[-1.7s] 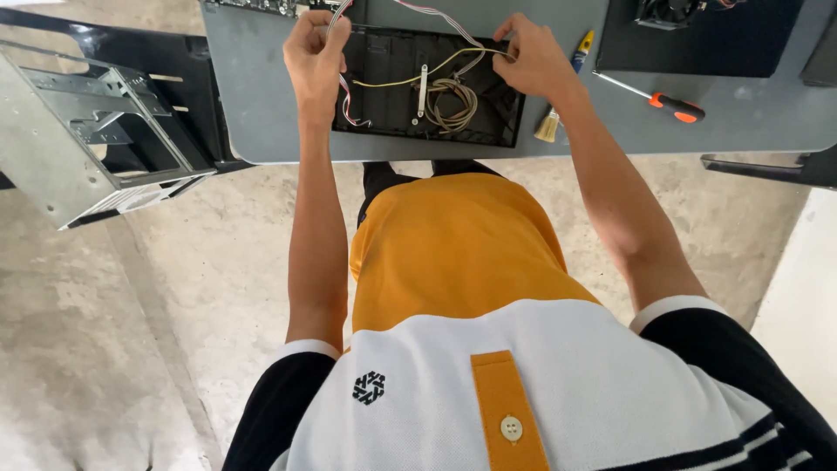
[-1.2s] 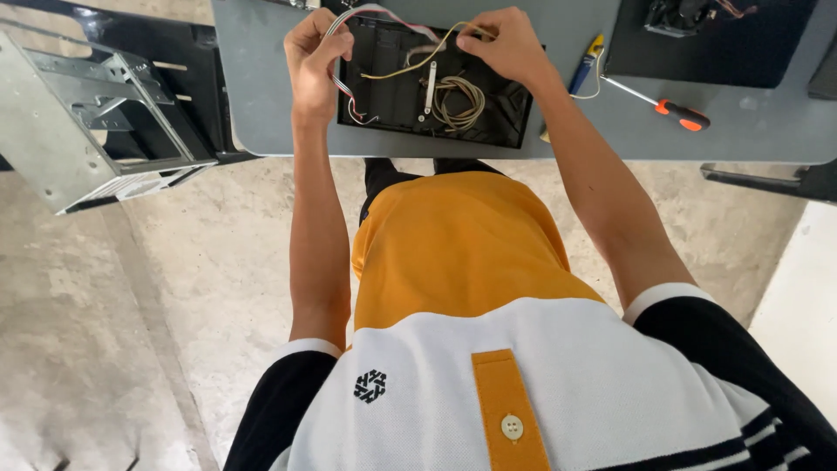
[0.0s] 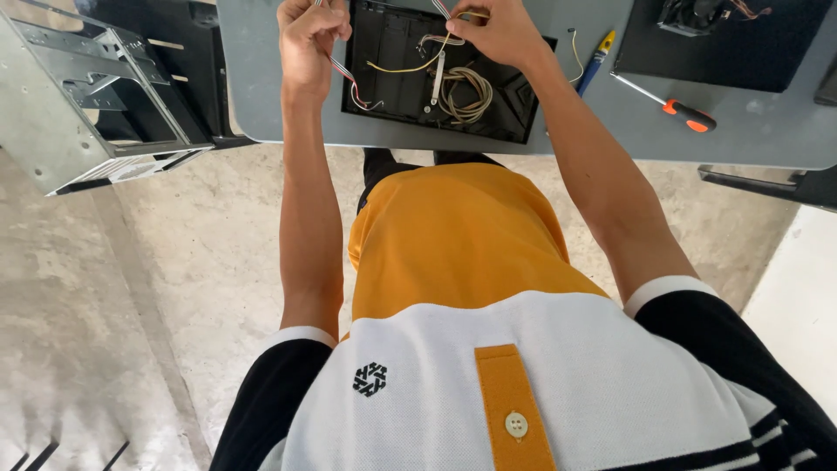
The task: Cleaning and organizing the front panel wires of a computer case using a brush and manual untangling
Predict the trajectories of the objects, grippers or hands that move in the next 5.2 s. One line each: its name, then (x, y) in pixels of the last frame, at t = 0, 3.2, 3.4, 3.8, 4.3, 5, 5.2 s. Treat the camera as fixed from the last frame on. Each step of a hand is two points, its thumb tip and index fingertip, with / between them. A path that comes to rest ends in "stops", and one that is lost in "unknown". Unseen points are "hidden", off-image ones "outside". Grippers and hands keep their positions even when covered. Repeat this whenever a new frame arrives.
bundle of front panel wires: (432, 46) (474, 43) (474, 37) (472, 66) (461, 85) stops
left hand: (342, 17)/(324, 31) outside outside/(446, 11) (470, 35)/(463, 12) (446, 73)/(448, 61) (451, 75)/(456, 70) (452, 77)/(455, 75)

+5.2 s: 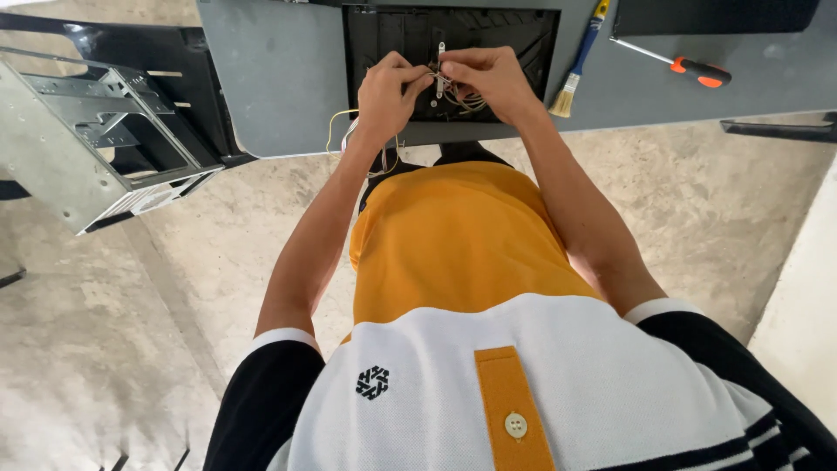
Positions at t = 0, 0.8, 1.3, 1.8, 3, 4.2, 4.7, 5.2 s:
bundle of front panel wires: (439, 84) (392, 110) (397, 105) (411, 111) (436, 89) stops
left hand: (429, 76)/(433, 73) (392, 106)/(398, 111) (402, 96)/(405, 105) (410, 111)/(412, 117) (424, 80)/(427, 84) (427, 83)/(428, 83) (428, 85)/(428, 86) (419, 92)/(426, 92)
right hand: (440, 69)/(436, 60) (390, 107)/(392, 101) (393, 116)/(409, 82) (409, 111)/(412, 109) (439, 88)/(443, 89) (438, 90)/(436, 86) (436, 92)/(439, 83) (434, 90)/(432, 80)

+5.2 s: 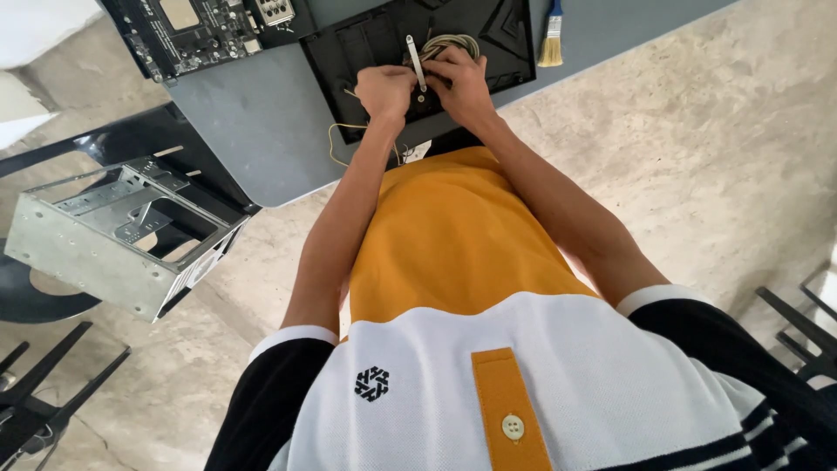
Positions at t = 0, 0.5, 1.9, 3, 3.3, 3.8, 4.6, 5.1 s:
black plastic computer case front panel: (421, 58) (421, 58) (421, 58) (421, 58) (421, 58) (421, 58) (440, 56) (431, 7)
bundle of front panel wires: (430, 65) (426, 63) (418, 59) (371, 132) (382, 135) (408, 130) (376, 143) (323, 157)
left hand: (409, 79)/(416, 76) (412, 69)/(407, 77) (398, 74)/(398, 69) (364, 118)/(376, 116) (384, 129)/(392, 132) (406, 124)/(413, 139) (334, 93)/(339, 89) (239, 114)/(241, 92)
right hand: (424, 71)/(418, 61) (423, 74)/(418, 69) (416, 66)/(410, 66) (385, 110)/(368, 117) (385, 125)/(376, 132) (409, 123)/(405, 126) (455, 130)/(378, 34) (438, 104)/outside

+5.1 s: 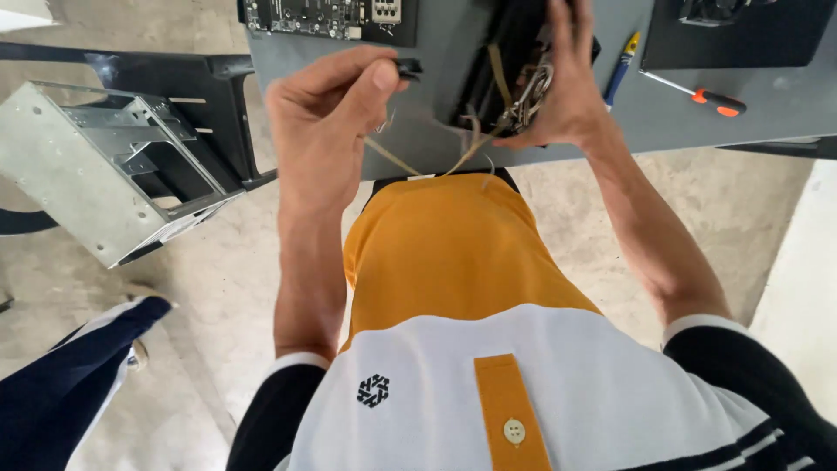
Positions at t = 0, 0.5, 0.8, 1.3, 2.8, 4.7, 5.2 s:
black plastic computer case front panel: (521, 63) (610, 88) (542, 65) (489, 78) (492, 97) stops
bundle of front panel wires: (438, 137) (404, 235) (357, 241) (417, 127) (490, 124) (544, 119) (555, 121)
left hand: (391, 76)/(393, 61) (354, 285)/(359, 247) (315, 325)/(304, 292) (459, 88)/(463, 90) (489, 119)/(490, 122) (530, 134)/(543, 95) (556, 147)/(550, 72)
right hand: (488, 142)/(549, 4) (500, 130)/(659, 2) (489, 146)/outside (463, 143)/(470, 26) (515, 115)/(523, 119) unknown

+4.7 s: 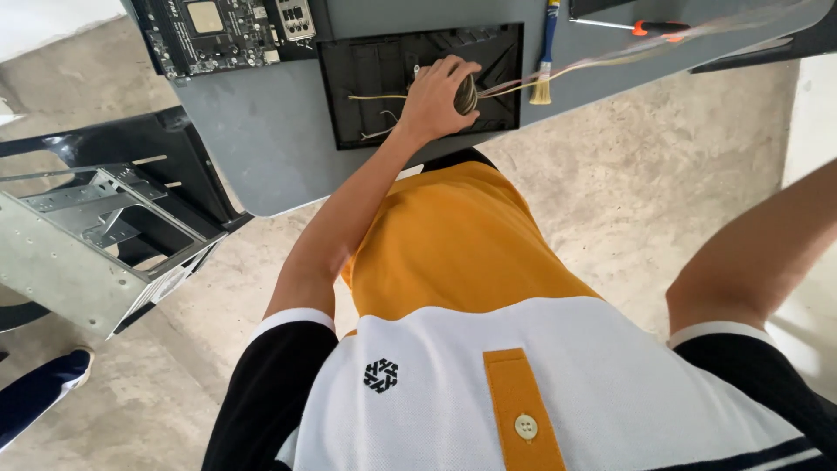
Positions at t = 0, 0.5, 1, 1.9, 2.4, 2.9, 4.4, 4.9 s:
bundle of front panel wires: (490, 90) (500, 89) (442, 86) (456, 103) (451, 108) (454, 103) (478, 81) (466, 83)
left hand: (480, 109)/(482, 66) (508, 116)/(480, 41) (423, 50)/(439, 22) (437, 75)/(430, 86) (434, 105)/(432, 113) (438, 104)/(433, 106) (477, 105)/(477, 63) (476, 106)/(473, 65)

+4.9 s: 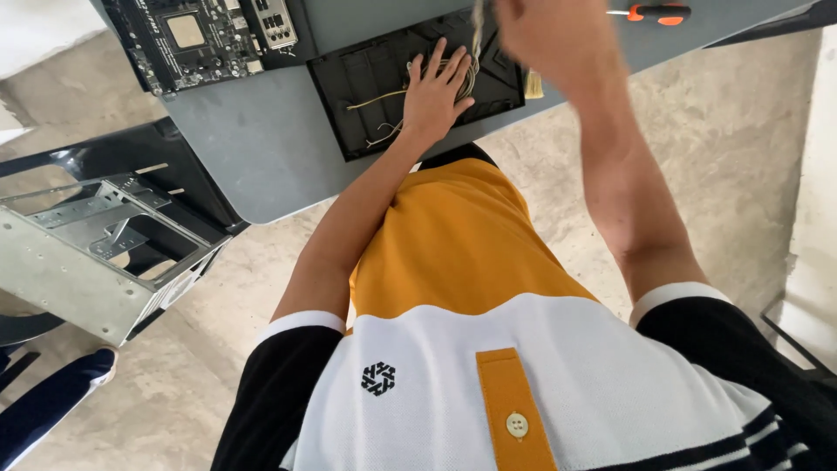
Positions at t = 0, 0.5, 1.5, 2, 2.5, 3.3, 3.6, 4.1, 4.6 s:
bundle of front panel wires: (461, 75) (443, 80) (400, 98) (397, 92) (387, 95) (377, 87) (394, 82) (385, 76) (370, 76)
left hand: (475, 96)/(470, 53) (421, 69)/(439, 50) (320, 88)/(342, 107) (327, 87)/(340, 99) (281, 117)/(304, 137) (302, 84)/(295, 85) (299, 89)/(295, 86) (309, 91)/(232, 38) (308, 72)/(305, 67)

